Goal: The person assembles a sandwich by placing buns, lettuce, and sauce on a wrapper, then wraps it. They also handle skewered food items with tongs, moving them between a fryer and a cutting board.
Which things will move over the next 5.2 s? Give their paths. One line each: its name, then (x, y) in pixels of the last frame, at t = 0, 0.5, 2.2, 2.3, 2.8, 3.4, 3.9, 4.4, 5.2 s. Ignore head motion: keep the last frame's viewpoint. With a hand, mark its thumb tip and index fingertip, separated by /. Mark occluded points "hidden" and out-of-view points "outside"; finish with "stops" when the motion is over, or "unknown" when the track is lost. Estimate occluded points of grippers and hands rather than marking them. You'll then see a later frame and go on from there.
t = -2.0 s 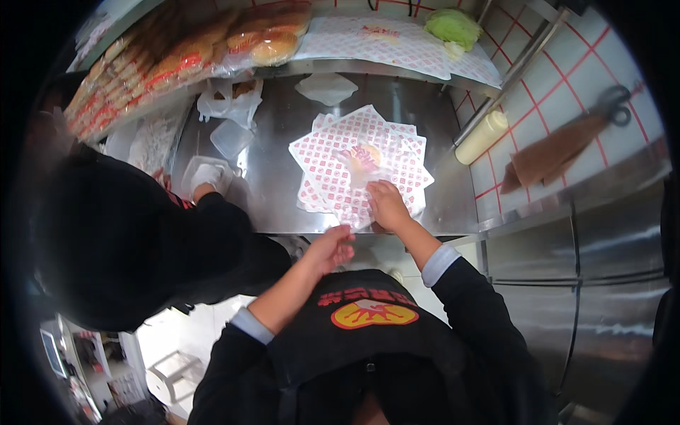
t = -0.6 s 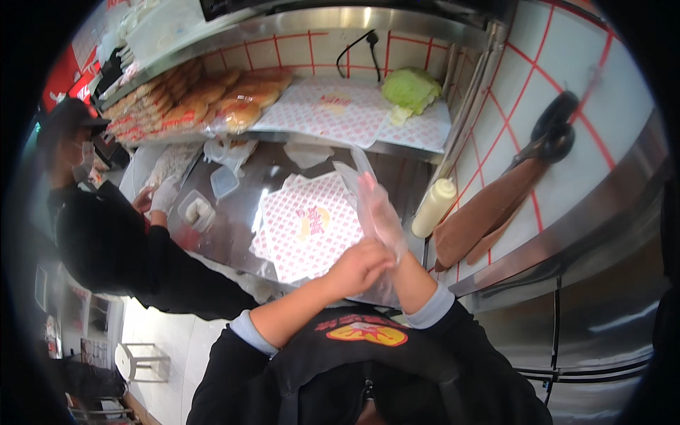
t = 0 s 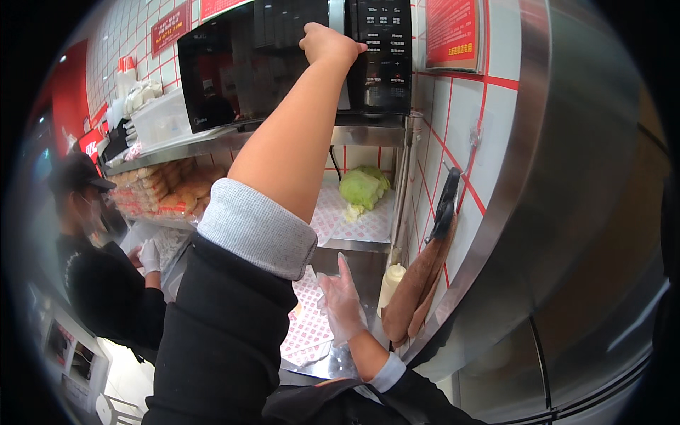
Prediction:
black microwave door: (266, 62) (122, 123) hidden hidden hidden hidden hidden hidden hidden
bottom bun half: hidden (278, 90) (287, 287) (269, 296) (260, 287) stops
top bun half: hidden (278, 82) (298, 288) (279, 297) (296, 280) stops
red-patterned wrapper sheet: (305, 313) (305, 313) (305, 313) (305, 313) (296, 324) (286, 319) (285, 315) (283, 311) (291, 316)
stack of red-patterned wrappers: (308, 329) (308, 329) (308, 329) (308, 329) (308, 329) (308, 329) (294, 318) (293, 325) (291, 323)
left hand: (364, 46)/(321, 32) (58, 147)/(70, 136) (272, 244)/(272, 243) (264, 304)/(262, 303) (269, 333)/(267, 335) (261, 319)/(259, 319) (245, 315)/(238, 306) (244, 311)/(249, 314) (247, 328)/(244, 324)
right hand: (322, 278)/(338, 258) (299, 201)/(298, 196) (304, 302)/(308, 290) (293, 314)/(287, 301) (310, 279)/(318, 283) (336, 303)/(343, 301) (327, 328)/(333, 322) (329, 348)/(333, 347) (331, 336)/(340, 327)

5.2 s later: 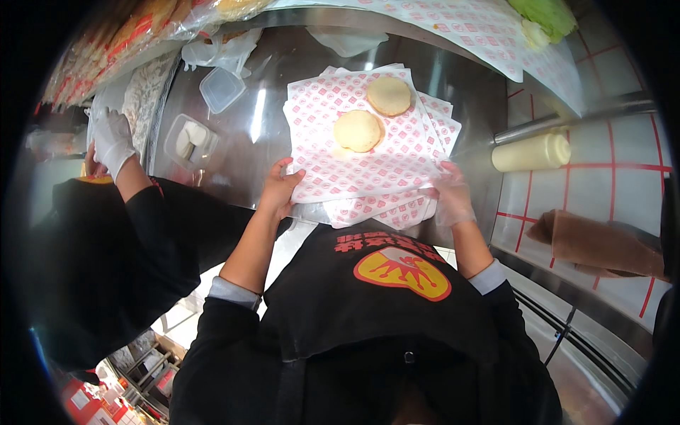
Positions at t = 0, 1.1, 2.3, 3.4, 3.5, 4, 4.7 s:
red-patterned wrapper sheet: (363, 138) (363, 143) (347, 138) (350, 133) (350, 133) (346, 136) (345, 135)
small pale lettuce piece: (534, 35) (534, 35) (534, 35) (527, 28) (501, 36) (346, 117) (351, 123)
left hand: (301, 170)/(293, 162) (311, 190)/(309, 192) (282, 163)/(279, 165) (273, 165)/(263, 157) (272, 168)/(262, 160) (295, 178)/(287, 175) (289, 181)/(283, 177)
right hand: (430, 180)/(438, 164) (436, 185)/(442, 171) (446, 174)/(456, 163) (520, 25)/(526, 23) (531, 19)/(534, 13) (348, 127)/(343, 111) (390, 106)/(393, 91)

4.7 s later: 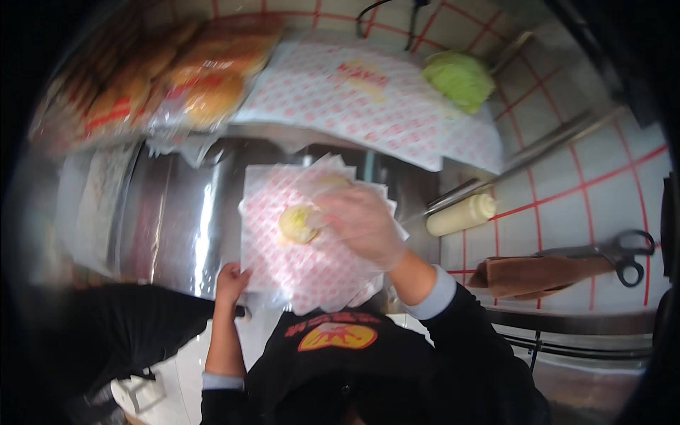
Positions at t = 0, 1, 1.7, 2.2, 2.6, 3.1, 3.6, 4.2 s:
green lettuce leaf: hidden (494, 60) (293, 218) (298, 222) stops
sauce squeeze bottle: (461, 215) (461, 215) (461, 215) (461, 215) (461, 214) (506, 242) (391, 279) (299, 176)
left hand: (249, 272)/(242, 268) (226, 268)/(223, 264) (229, 267)/(226, 262) (232, 274)/(229, 268) (253, 267)/(240, 257) (472, 252)/(487, 197) (394, 277)/(393, 238) (312, 203)/(293, 173)
right hand: (333, 209)/(334, 196) (498, 32)/(505, 30) (294, 232)/(293, 204) (345, 214)/(345, 197) (474, 216)/(464, 198) (455, 246)/(451, 205) (362, 272)/(375, 236) (284, 201)/(292, 172)

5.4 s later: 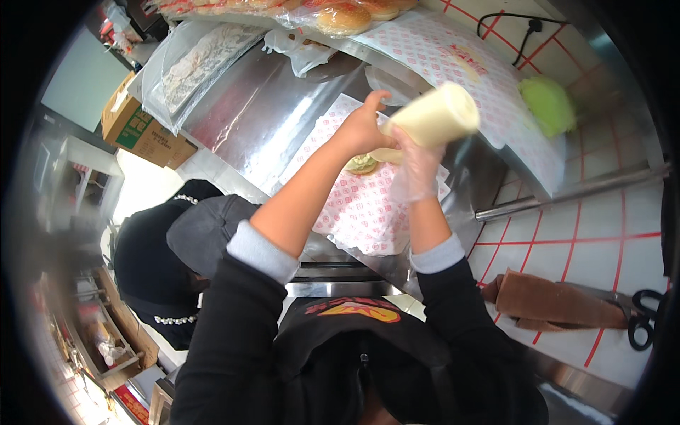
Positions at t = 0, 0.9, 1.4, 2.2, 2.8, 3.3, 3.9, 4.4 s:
sauce squeeze bottle: (430, 119) (507, 222) hidden hidden hidden hidden hidden hidden
left hand: (395, 138)/(384, 98) (294, 281)/(295, 274) (275, 295)/(262, 318) (253, 389)/(256, 383) (197, 373)/(190, 369) (123, 314)/(124, 315) (119, 356)/(119, 351) (89, 342)/(86, 339)
right hand: (399, 126)/(419, 115) (502, 226)/(506, 214) (437, 237)/(429, 260) (247, 369)/(252, 368) (206, 381)/(199, 374) (135, 328)/(134, 327) (93, 308)/(94, 307) (73, 295)/(76, 295)

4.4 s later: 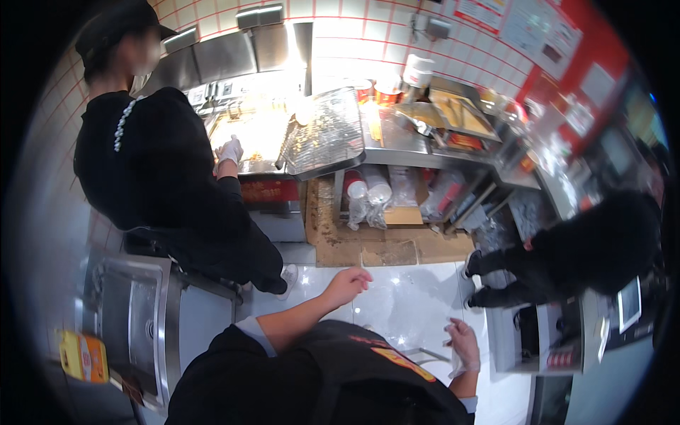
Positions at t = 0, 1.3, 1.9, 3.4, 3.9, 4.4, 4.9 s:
left hand: (360, 283)/(370, 281) (351, 247)/(347, 248) (370, 240)/(368, 239) (341, 274)/(339, 272) (322, 261)/(322, 259) (323, 237)/(324, 235) (324, 256)/(324, 255)
right hand: (452, 325)/(451, 317) (390, 7)/(390, 7) (366, 20)/(370, 23) (283, 139)/(277, 147) (304, 114)/(293, 122) (293, 132)/(280, 140) (341, 104)/(331, 107)

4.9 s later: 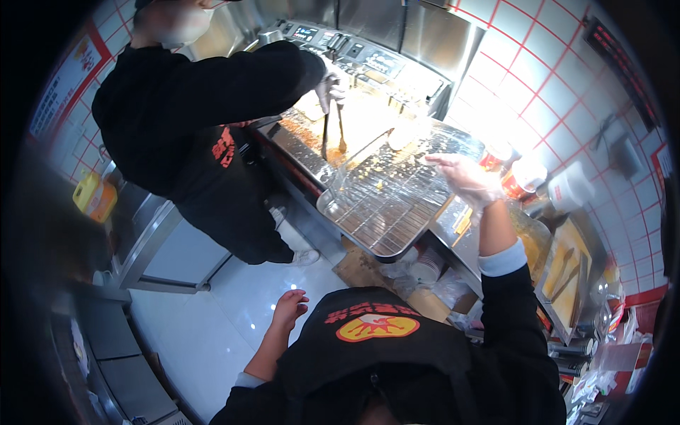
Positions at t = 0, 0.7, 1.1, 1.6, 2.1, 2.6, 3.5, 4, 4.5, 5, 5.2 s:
left hand: (300, 294)/(303, 293) (347, 298)/(347, 293) (333, 318)/(336, 320) (331, 325)/(333, 329) (337, 330)/(343, 331) (335, 323)/(336, 322) (341, 324)/(343, 322) (345, 314)/(347, 312) stops
right hand: (436, 167)/(424, 160) (587, 99)/(594, 77) (591, 71)/(585, 46) (598, 70)/(594, 40) (578, 51)/(578, 50) (544, 87)/(542, 83) (423, 276)/(417, 266) (433, 281)/(426, 266) (434, 277)/(428, 261) (433, 277)/(427, 261) (439, 267)/(434, 252)

